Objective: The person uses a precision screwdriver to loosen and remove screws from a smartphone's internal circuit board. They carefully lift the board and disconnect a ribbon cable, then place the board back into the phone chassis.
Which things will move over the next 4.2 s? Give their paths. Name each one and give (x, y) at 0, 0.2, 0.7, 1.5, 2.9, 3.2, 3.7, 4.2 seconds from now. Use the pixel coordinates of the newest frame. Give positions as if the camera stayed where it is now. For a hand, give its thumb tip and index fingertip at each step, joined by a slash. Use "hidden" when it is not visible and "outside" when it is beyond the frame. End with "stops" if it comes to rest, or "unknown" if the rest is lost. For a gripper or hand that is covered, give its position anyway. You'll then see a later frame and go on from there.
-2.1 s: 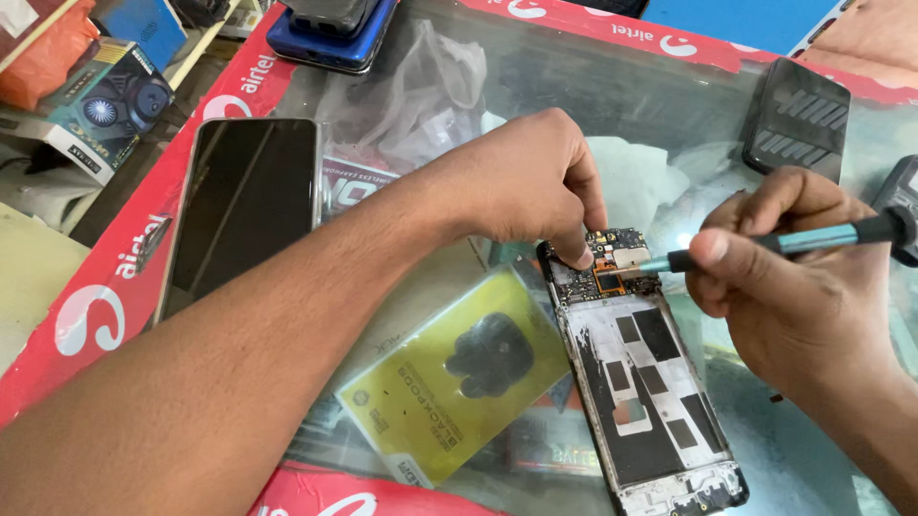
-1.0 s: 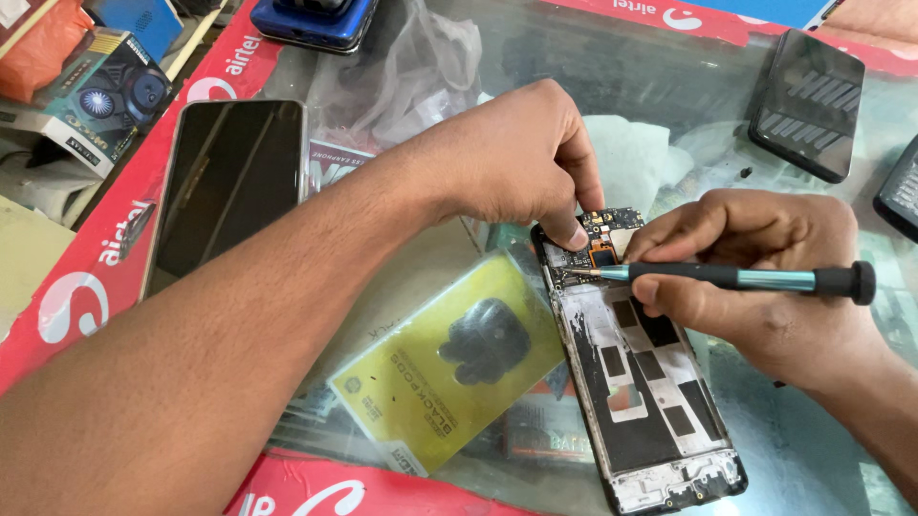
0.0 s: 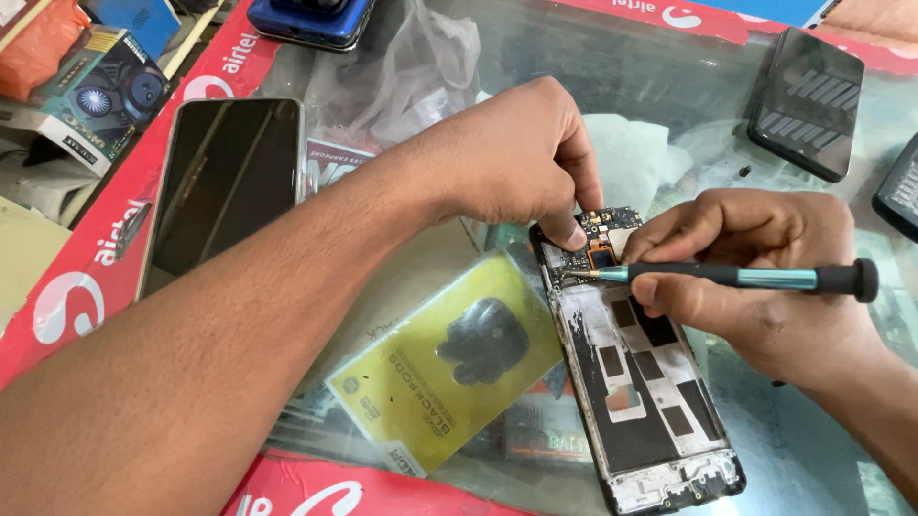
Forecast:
black and teal precision screwdriver: (724, 277) (725, 270) (755, 281) (751, 290) (747, 295) (755, 293) (751, 297) (748, 303)
left hand: (569, 240)/(585, 214) (566, 237)/(582, 211) (573, 239)/(581, 209) (594, 239)/(605, 204) stops
right hand: (648, 283)/(662, 273) (645, 278)/(664, 265) (681, 283)/(664, 260) (662, 286)/(676, 270) (656, 294)/(670, 271) (655, 286)/(677, 274) (652, 292)/(671, 271) (651, 299)/(666, 273)

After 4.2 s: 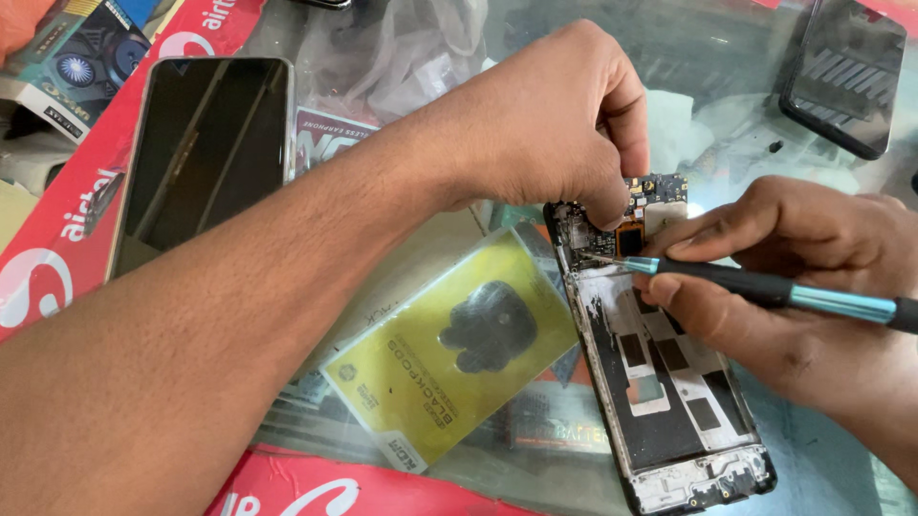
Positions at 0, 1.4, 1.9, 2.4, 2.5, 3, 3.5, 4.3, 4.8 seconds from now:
black and teal precision screwdriver: (770, 290) (779, 282) (780, 280) (779, 282) (788, 287) (761, 310) (755, 300) (763, 286) (762, 285)
right hand: (666, 284)/(682, 257) (670, 271)/(693, 256) (676, 266)/(697, 255) (670, 270)/(688, 255) (681, 272)/(700, 258) (658, 296)/(669, 263) (659, 287)/(673, 266) (671, 270)/(680, 251) (674, 276)/(688, 255)

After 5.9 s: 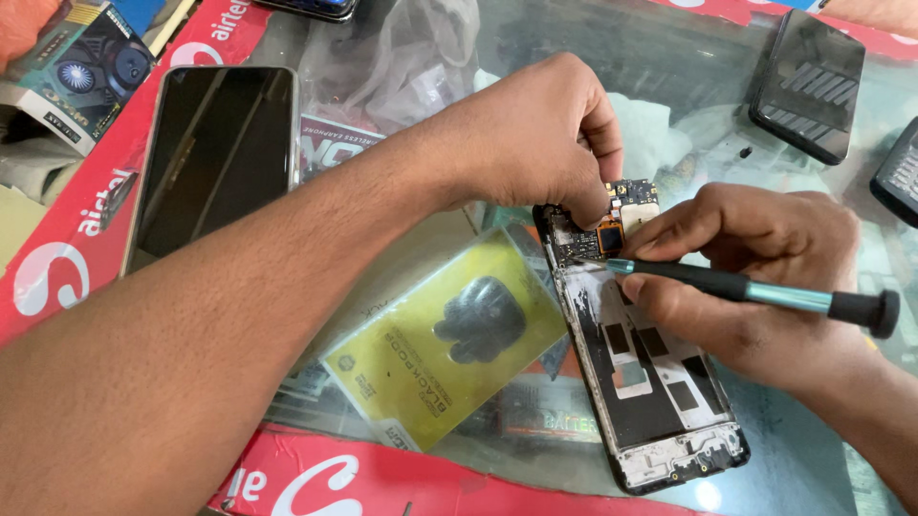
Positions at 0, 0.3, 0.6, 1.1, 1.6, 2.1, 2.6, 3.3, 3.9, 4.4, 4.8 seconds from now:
black and teal precision screwdriver: (730, 287) (740, 282) (747, 275) (724, 283) (738, 282) (750, 268) (736, 283) (740, 283) (730, 293) (738, 284) (758, 282)
left hand: (582, 225)/(590, 194) (586, 227)/(590, 194) (587, 224)/(591, 193) (585, 224)/(590, 197) (585, 224)/(590, 196) (582, 225)/(588, 195) (584, 225)/(589, 192) (586, 228)/(590, 194) (584, 231)/(588, 197) (584, 230)/(588, 196) (598, 209)/(600, 199)
right hand: (651, 279)/(661, 263) (648, 275)/(662, 259) (654, 271)/(668, 255) (646, 282)/(657, 265) (655, 271)/(665, 257) (649, 263)/(667, 246) (643, 281)/(659, 264) (644, 280)/(659, 266) (645, 292)/(658, 278) (651, 283)/(663, 270) (670, 281)/(672, 267)

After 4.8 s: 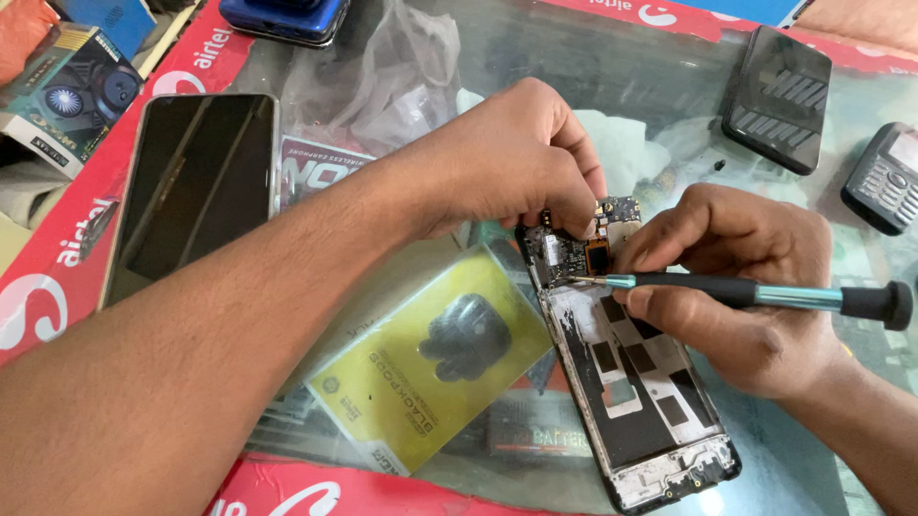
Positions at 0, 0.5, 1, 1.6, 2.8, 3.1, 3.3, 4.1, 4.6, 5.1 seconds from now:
black and teal precision screwdriver: (739, 291) (737, 298) (714, 305) (713, 305) (718, 296) (705, 300) (716, 291) (718, 305) stops
left hand: (580, 222)/(582, 213) (583, 226)/(584, 215) (568, 240)/(563, 207) (560, 250)/(573, 211) stops
right hand: (654, 291)/(655, 277) (646, 300)/(654, 282) (633, 293)/(622, 260) (621, 295)/(626, 272) (625, 298)/(631, 275) (622, 299)/(633, 284) (626, 294)/(634, 275) (628, 303)/(639, 288) stops

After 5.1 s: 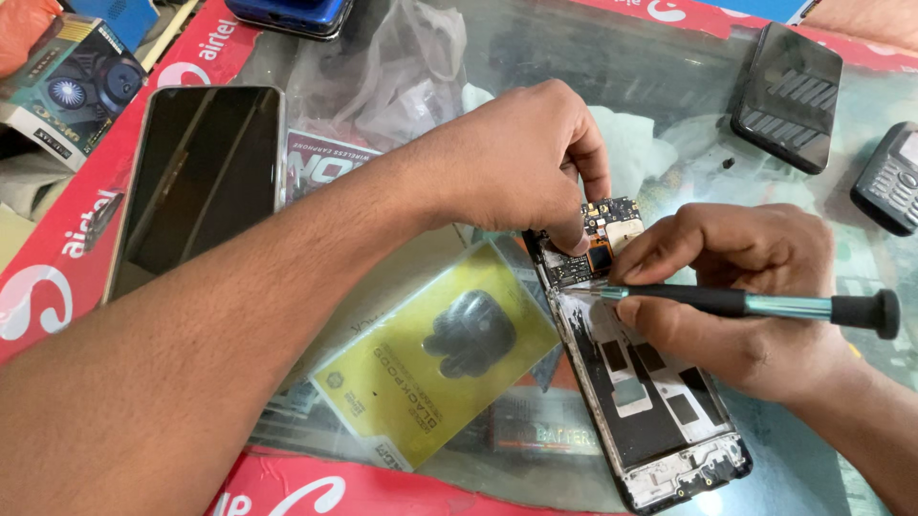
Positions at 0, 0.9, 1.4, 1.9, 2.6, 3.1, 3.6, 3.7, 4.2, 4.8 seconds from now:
black and teal precision screwdriver: (729, 302) (738, 293) (720, 303) (720, 305) (719, 309) (708, 308) (719, 304) (727, 300) (734, 291) (741, 288)
left hand: (563, 250)/(580, 212) (561, 246)/(580, 213) (572, 233)/(586, 210) (576, 228)/(589, 209) (580, 213)/(596, 201) (581, 216)/(595, 203) (579, 221)/(590, 197) (578, 216)/(590, 197) (574, 207)/(619, 180) (536, 217)/(581, 226)
right hand: (633, 301)/(643, 286) (643, 296)/(651, 280) (628, 297)/(638, 284) (627, 296)/(640, 286) (630, 300)/(640, 286) (628, 303)/(638, 282) (633, 297)/(641, 283) (633, 295)/(641, 278) (648, 279)/(645, 250) (653, 267)/(639, 251)

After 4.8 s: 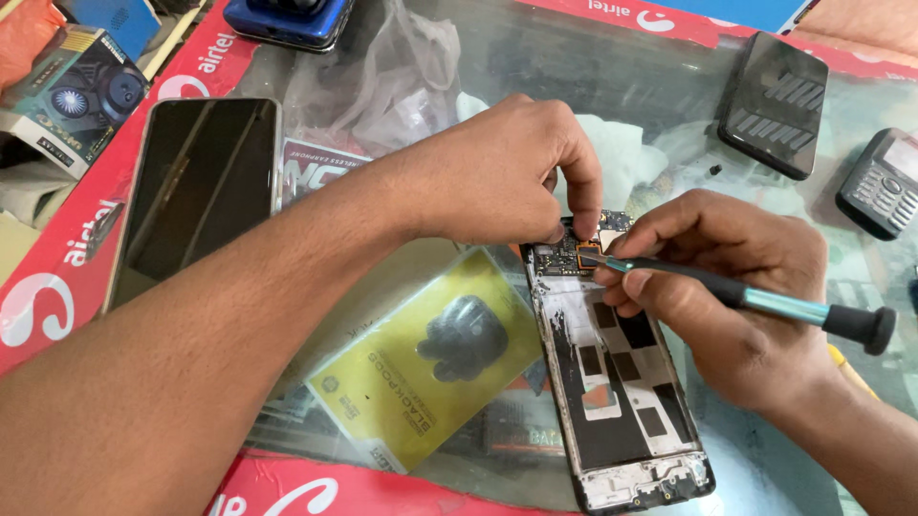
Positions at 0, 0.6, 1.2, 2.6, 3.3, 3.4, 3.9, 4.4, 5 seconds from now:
black and teal precision screwdriver: (730, 292) (697, 305) (696, 306) (702, 311) stops
left hand: (529, 223)/(573, 232) (548, 259)/(573, 239) stops
right hand: (644, 272)/(630, 256) (616, 307)/(617, 287) (615, 308)/(616, 288) (622, 309)/(622, 286) (617, 311)/(621, 290) (615, 305)/(620, 283) (614, 308)/(622, 288) (621, 308)/(623, 285) (622, 309)/(625, 288)

